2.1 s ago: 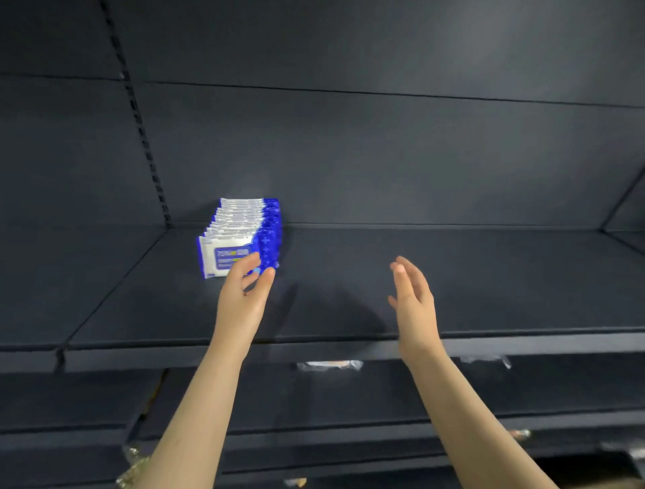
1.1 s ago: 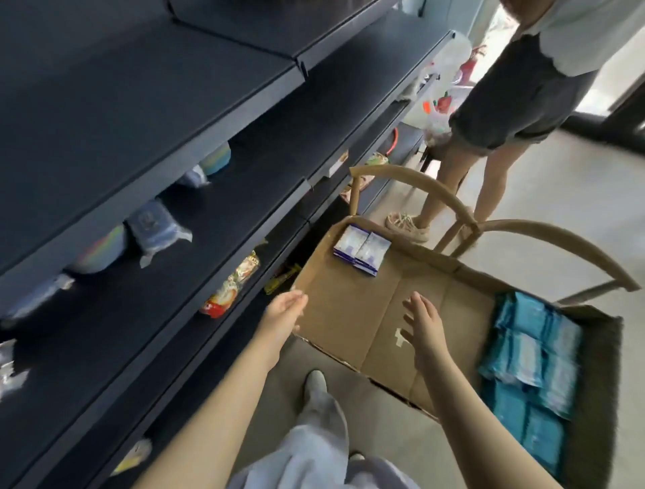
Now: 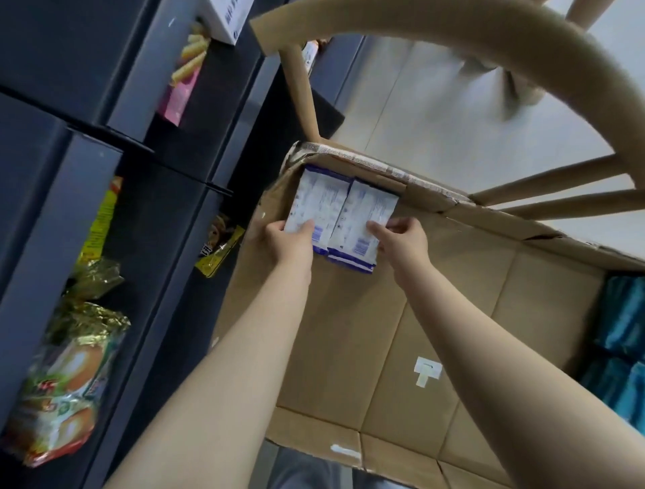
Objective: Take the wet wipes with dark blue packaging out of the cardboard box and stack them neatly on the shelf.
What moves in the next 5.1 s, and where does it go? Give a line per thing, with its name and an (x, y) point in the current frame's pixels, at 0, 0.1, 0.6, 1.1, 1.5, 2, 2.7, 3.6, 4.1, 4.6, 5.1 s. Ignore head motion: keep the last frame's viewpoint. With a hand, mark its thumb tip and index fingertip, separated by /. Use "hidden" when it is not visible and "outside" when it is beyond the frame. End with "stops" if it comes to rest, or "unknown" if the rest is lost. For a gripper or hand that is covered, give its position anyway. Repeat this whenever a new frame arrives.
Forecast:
dark blue and white wet wipes pack: (316, 207) (316, 208) (290, 282) outside hidden hidden hidden hidden hidden hidden hidden
dark blue and white wet wipes pack: (362, 222) (362, 223) (380, 284) hidden hidden hidden hidden hidden hidden hidden hidden
left hand: (311, 221)/(293, 222) (307, 221)/(291, 223) (283, 287)/(273, 275) unknown
right hand: (368, 221)/(387, 225) (370, 225)/(386, 230) (397, 287)/(392, 281) unknown

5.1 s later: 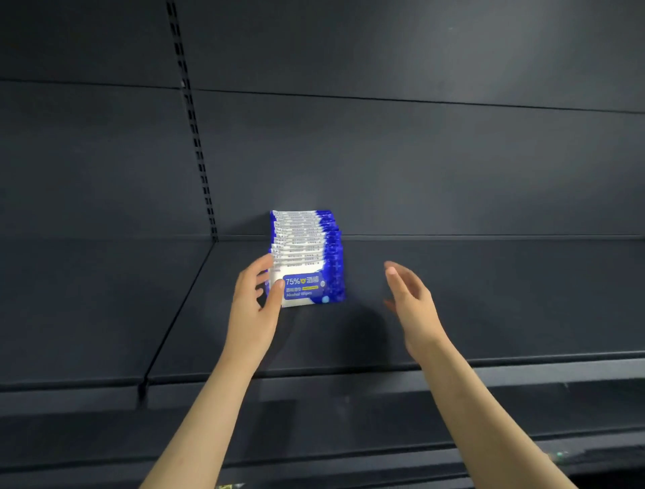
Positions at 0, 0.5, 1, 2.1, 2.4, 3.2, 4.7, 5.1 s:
dark blue and white wet wipes pack: outside outside outside outside outside outside outside (326, 416)
dark blue and white wet wipes pack: outside outside outside outside outside outside (532, 438) (450, 362)
left hand: (280, 282)/(273, 256) (571, 355)/(554, 331) outside outside outside outside outside (312, 415)/(314, 405)
right hand: (387, 269)/(384, 263) outside outside outside outside outside (560, 441)/(539, 422) (472, 372)/(467, 348)

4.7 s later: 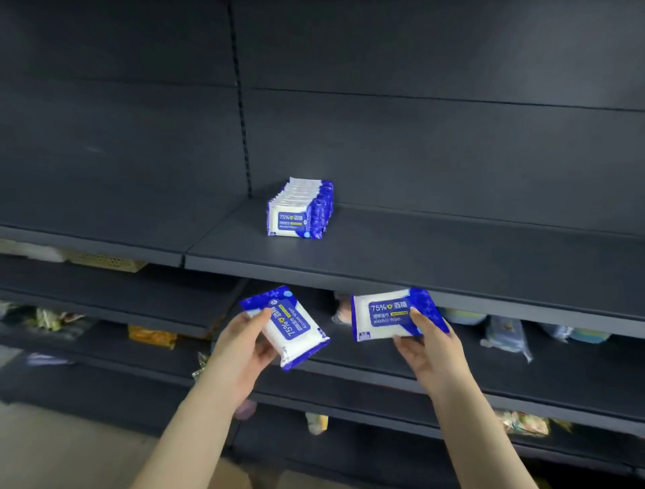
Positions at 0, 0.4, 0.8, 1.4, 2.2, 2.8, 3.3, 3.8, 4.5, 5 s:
dark blue and white wet wipes pack: (286, 327) (272, 275) (289, 228) (285, 222) hidden hidden hidden hidden hidden hidden
dark blue and white wet wipes pack: (399, 315) (358, 261) (358, 237) (314, 231) (292, 226) stops
left hand: (272, 313)/(276, 309) (261, 266)/(267, 268) (291, 218)/(287, 215) (279, 198)/(270, 185) (276, 226)/(263, 193) (265, 216)/(254, 194) (311, 223)/(302, 203) (578, 373)/(561, 337) outside outside
right hand: (409, 311)/(409, 308) (367, 266)/(370, 254) (364, 238)/(366, 227) (320, 234)/(324, 222) (309, 226)/(314, 217) (323, 219)/(330, 218) (443, 257)/(446, 255) outside outside outside

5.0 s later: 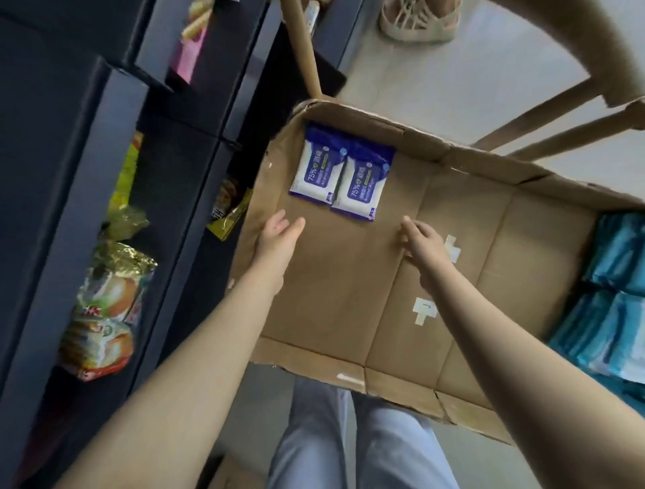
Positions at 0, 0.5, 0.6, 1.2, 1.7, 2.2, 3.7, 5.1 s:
dark blue and white wet wipes pack: (319, 164) (325, 175) (318, 184) (200, 386) hidden hidden hidden hidden
dark blue and white wet wipes pack: (363, 179) (367, 186) (376, 188) (328, 317) hidden hidden hidden hidden
left hand: (303, 218)/(284, 209) (315, 188)/(309, 188) (309, 199)/(303, 200) (171, 386)/(181, 383) unknown
right hand: (402, 214)/(399, 221) (366, 181)/(374, 186) (374, 186)/(379, 188) (348, 321)/(353, 309) unknown

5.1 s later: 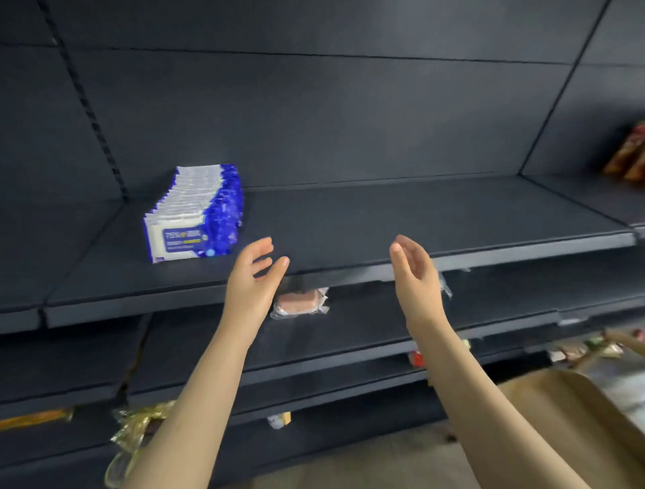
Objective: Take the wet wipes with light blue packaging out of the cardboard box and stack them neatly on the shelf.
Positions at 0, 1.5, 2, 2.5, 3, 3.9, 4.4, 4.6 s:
light blue wet wipes pack: outside outside outside outside outside (399, 200) (318, 191) (304, 181)
light blue wet wipes pack: hidden outside outside outside outside (465, 195) (361, 186) (343, 181)
left hand: (283, 258)/(273, 238) outside outside outside (630, 453)/(630, 445) (385, 206)/(382, 192) (305, 185)/(300, 183) (292, 177)/(294, 176)
right hand: (394, 244)/(395, 234) outside outside outside outside (479, 196)/(475, 193) (368, 183)/(368, 182) (349, 180)/(350, 177)

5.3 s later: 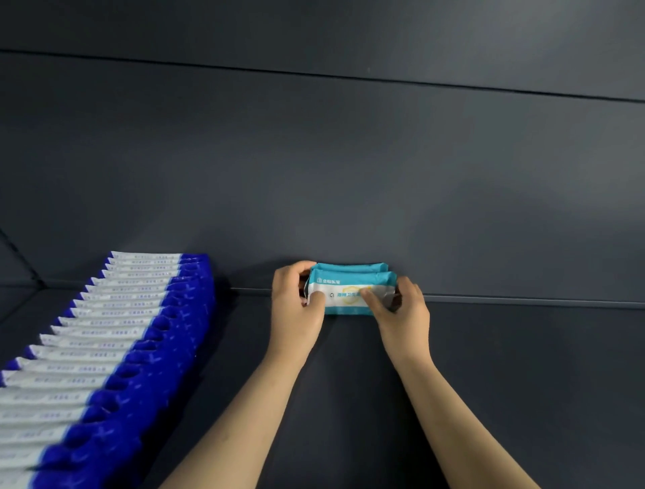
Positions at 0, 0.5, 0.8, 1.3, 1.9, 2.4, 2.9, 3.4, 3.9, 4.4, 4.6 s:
left hand: (314, 293)/(319, 264) (312, 283)/(308, 266) (302, 297)/(290, 276) outside unknown
right hand: (364, 289)/(382, 296) (365, 291)/(384, 281) (402, 301)/(419, 288) outside unknown

